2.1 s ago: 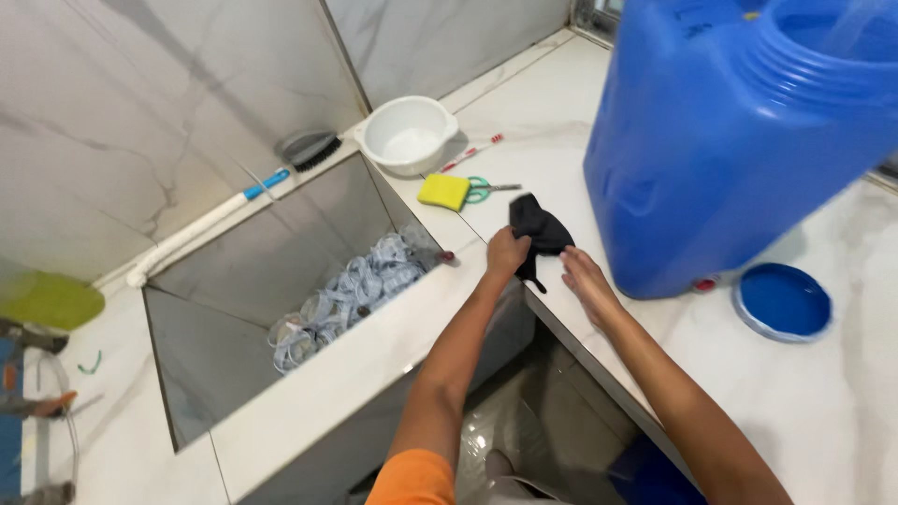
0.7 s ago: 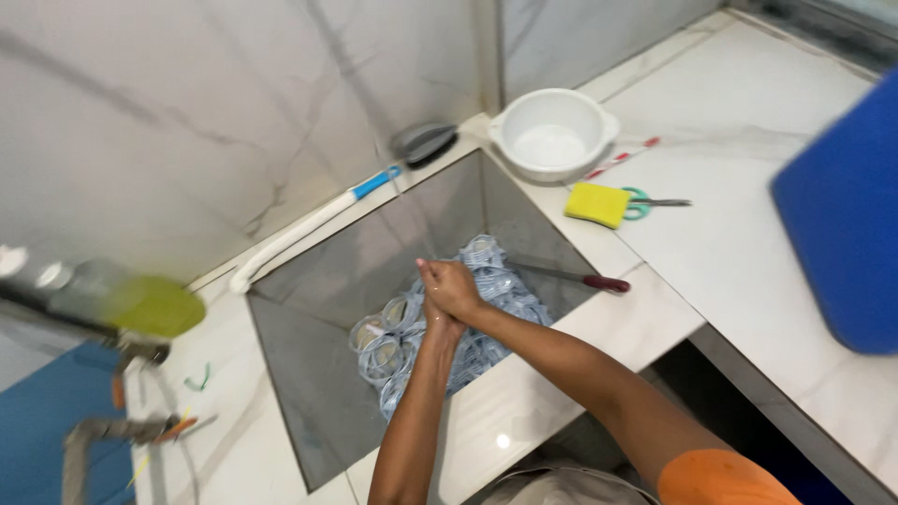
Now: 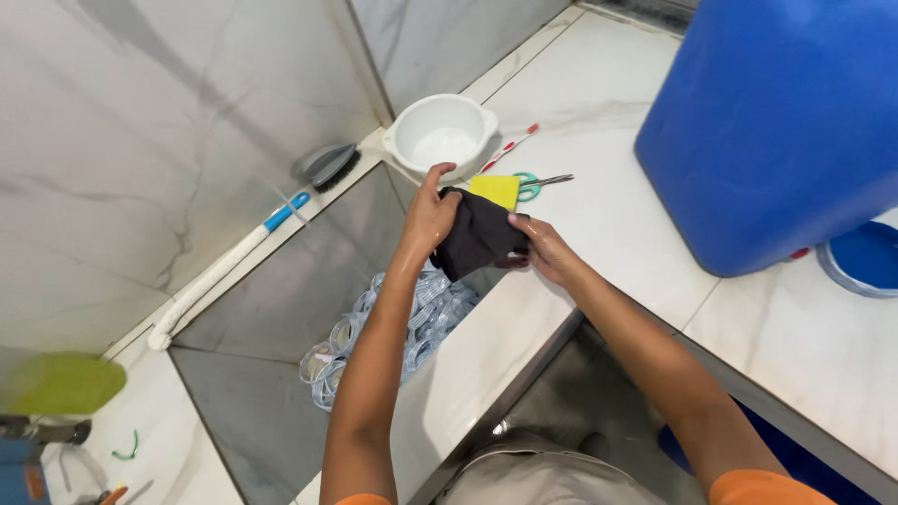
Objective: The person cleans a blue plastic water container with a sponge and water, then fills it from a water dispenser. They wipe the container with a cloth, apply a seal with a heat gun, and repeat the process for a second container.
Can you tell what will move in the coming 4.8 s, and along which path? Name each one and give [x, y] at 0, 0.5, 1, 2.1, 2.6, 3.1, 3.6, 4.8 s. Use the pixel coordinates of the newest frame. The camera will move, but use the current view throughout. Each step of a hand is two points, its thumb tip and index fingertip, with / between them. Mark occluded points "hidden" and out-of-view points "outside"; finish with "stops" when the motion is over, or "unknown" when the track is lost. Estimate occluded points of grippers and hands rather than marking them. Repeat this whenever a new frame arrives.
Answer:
black cloth: [480, 236] [589, 233] [618, 177] [731, 107] [839, 124] outside outside outside
left hand: [456, 197]/[450, 170] [558, 215]/[577, 217] [542, 217]/[536, 210] [564, 243]/[566, 234] [581, 255]/[588, 247] [689, 184]/[668, 167] [717, 153]/[681, 122] [767, 311]/[792, 284]
right hand: [513, 213]/[503, 221] [616, 201]/[606, 192] [650, 140]/[648, 135] [710, 128]/[722, 102] [832, 187]/[824, 172] outside outside outside

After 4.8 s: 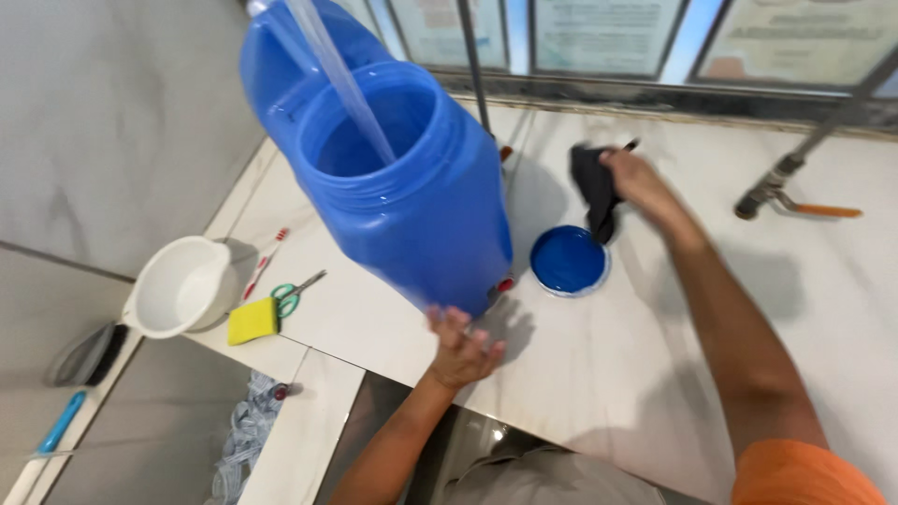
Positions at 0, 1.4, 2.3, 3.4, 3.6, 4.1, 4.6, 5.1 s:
black cloth: [595, 185] [574, 278] [468, 360] hidden hidden hidden hidden hidden
round blue lid with white seal: [568, 261] [397, 342] [558, 348] hidden hidden hidden hidden hidden
left hand: [500, 339]/[484, 325] [429, 363]/[372, 317] [591, 382]/[563, 307] outside outside outside outside outside
right hand: [606, 153]/[600, 154] [533, 297]/[551, 263] [464, 405]/[452, 370] outside outside outside outside outside

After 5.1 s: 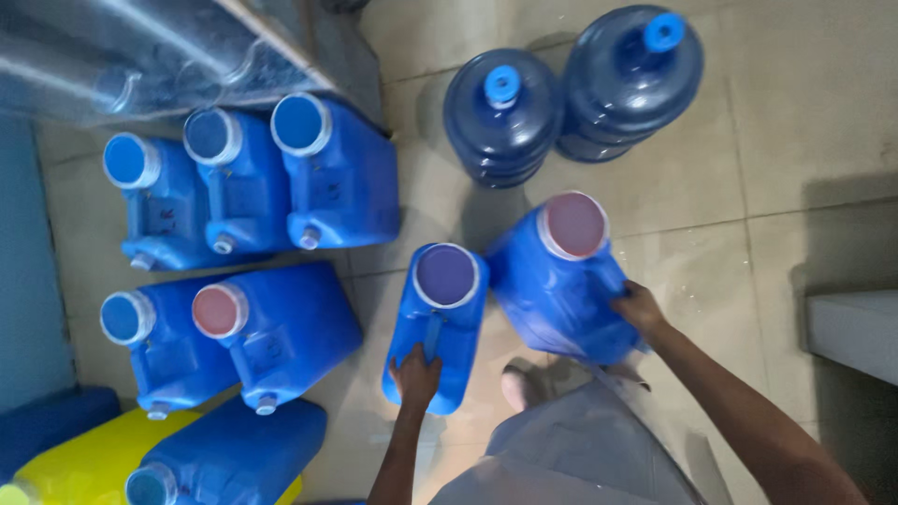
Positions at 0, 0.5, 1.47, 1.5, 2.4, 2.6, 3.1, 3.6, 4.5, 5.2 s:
blue jerrycan with purple lid: [438, 325] [704, 205] [690, 191] stops
blue jerrycan with pink lid: [564, 285] [826, 237] hidden hidden hidden [833, 185] hidden hidden hidden hidden
blue jerrycan with pink lid: [281, 334] [281, 334] [281, 334] [281, 334] [310, 356] [349, 343] [595, 308] [741, 325] hidden [714, 296]
blue jerrycan with blue lid: [337, 175] [337, 175] [337, 175] [337, 175] [403, 225] [519, 273] outside [868, 215] hidden hidden
blue jerrycan with blue lid: [166, 348] [166, 348] [166, 348] [166, 348] [166, 348] [166, 348] hidden hidden [175, 338] [204, 345]
blue jerrycan with grey-blue lid: [239, 182] [239, 182] [239, 182] [239, 182] [239, 182] [239, 182] [239, 182] [239, 182] [239, 182] [288, 210]
left hand: [440, 357]/[423, 345] [695, 248]/[678, 226] [404, 279]/[401, 270] [382, 296]/[378, 292] [315, 355]/[311, 362] [355, 351]/[352, 347] [599, 331]/[602, 317] [796, 313]/[802, 289] [215, 354]/[189, 349] [229, 355]/[222, 357]
right hand: [609, 304]/[615, 284] [822, 278]/[833, 261] [705, 142]/[713, 119] [667, 142]/[673, 122] [443, 247]/[462, 242] [576, 304]/[595, 298] [896, 379]/[890, 387] [827, 283]/[813, 297] [432, 246]/[433, 247] [331, 256]/[337, 232]

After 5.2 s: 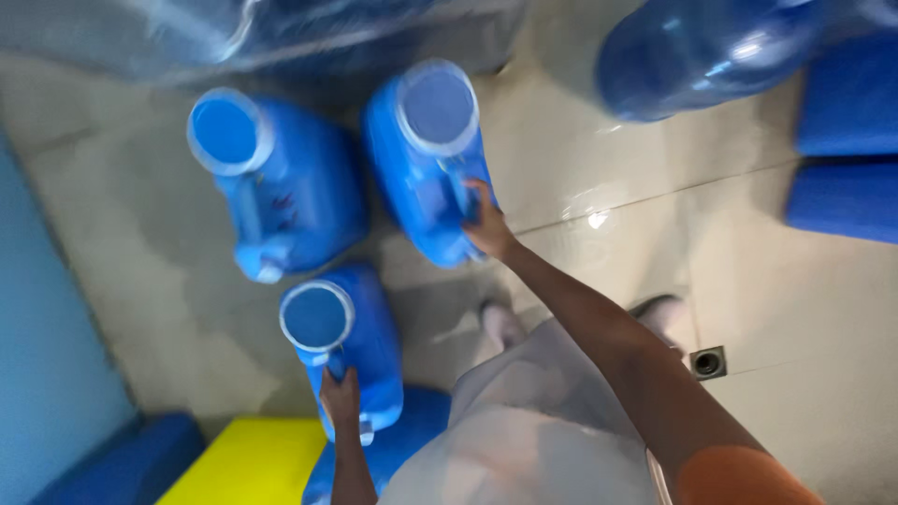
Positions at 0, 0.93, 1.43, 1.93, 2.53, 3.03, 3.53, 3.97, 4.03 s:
blue jerrycan with blue lid: [344, 351] [795, 166] [769, 134] [731, 145] [731, 145] hidden hidden hidden hidden
blue jerrycan with grey-blue lid: [431, 161] [865, 143] [896, 120] outside outside hidden hidden hidden hidden
blue jerrycan with blue lid, marked LR: [278, 185] [278, 185] [278, 185] [284, 185] [385, 200] outside hidden hidden hidden
left hand: [355, 356]/[341, 359] [717, 192]/[696, 190] [711, 157]/[685, 152] [282, 221]/[235, 208] [411, 203]/[391, 197] outside unknown
right hand: [464, 218]/[470, 185] [812, 194]/[843, 184] [861, 171]/outside [712, 243]/[731, 212] [667, 271]/[677, 239] outside outside outside outside

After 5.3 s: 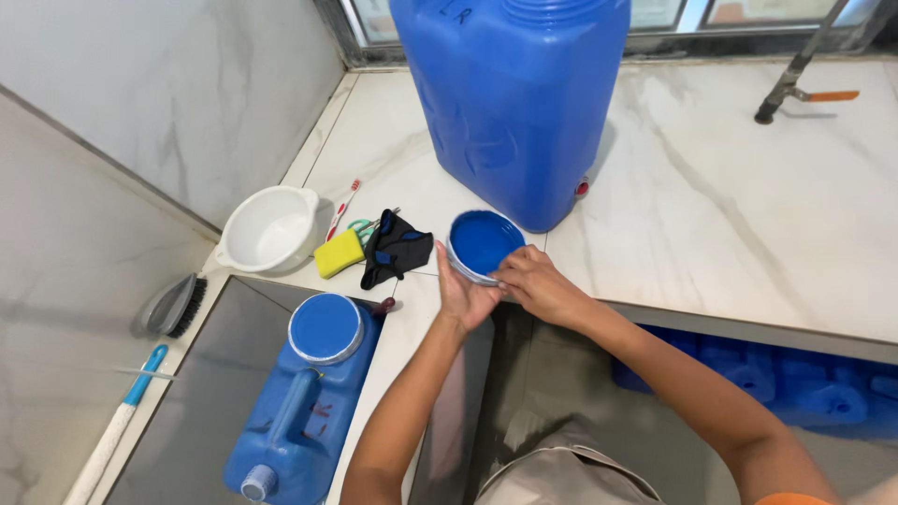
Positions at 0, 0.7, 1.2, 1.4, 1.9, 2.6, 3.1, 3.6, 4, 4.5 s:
black cloth: [394, 248] [394, 248] [394, 248] [394, 248] [394, 248] [394, 248] [394, 248] [394, 248] [373, 252] [446, 220]
round blue lid with white seal: [485, 245] outside outside outside outside outside outside [408, 30] [306, 241] [326, 272]
left hand: [432, 241]/[495, 230] [354, 57]/[358, 18] outside outside outside outside outside [338, 68]/[340, 43] [267, 307]/[269, 274] [284, 320]/[296, 286]
right hand: [504, 290]/[492, 280] [566, 109]/[568, 85] [515, 99]/[505, 82] [516, 105]/[504, 91] [517, 85]/[508, 63] [525, 90]/[520, 68] [579, 115]/[547, 90] [598, 142]/[598, 137] [391, 266]/[379, 255] [442, 241]/[446, 218]

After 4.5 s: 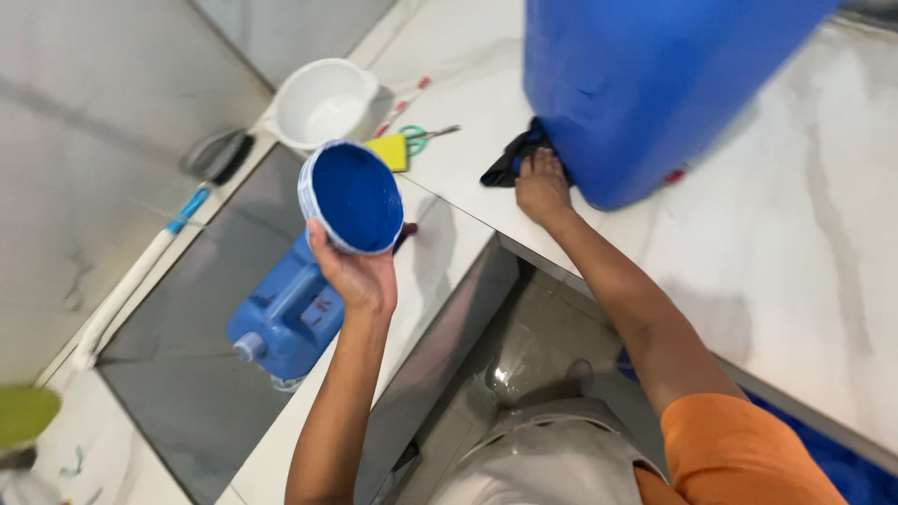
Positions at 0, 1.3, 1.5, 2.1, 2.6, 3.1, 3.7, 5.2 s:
black cloth: [522, 156] [763, 48] [722, 33] outside [801, 76] stops
round blue lid with white seal: [351, 198] outside outside outside outside outside outside outside
left hand: [307, 223]/[333, 185] outside outside outside outside outside outside outside
right hand: [509, 176]/[524, 150] [690, 74]/[700, 47] [650, 73]/[649, 50] [832, 135]/[880, 117] [706, 78]/[731, 52] [672, 17]/outside [674, 4]/outside [663, 41]/outside

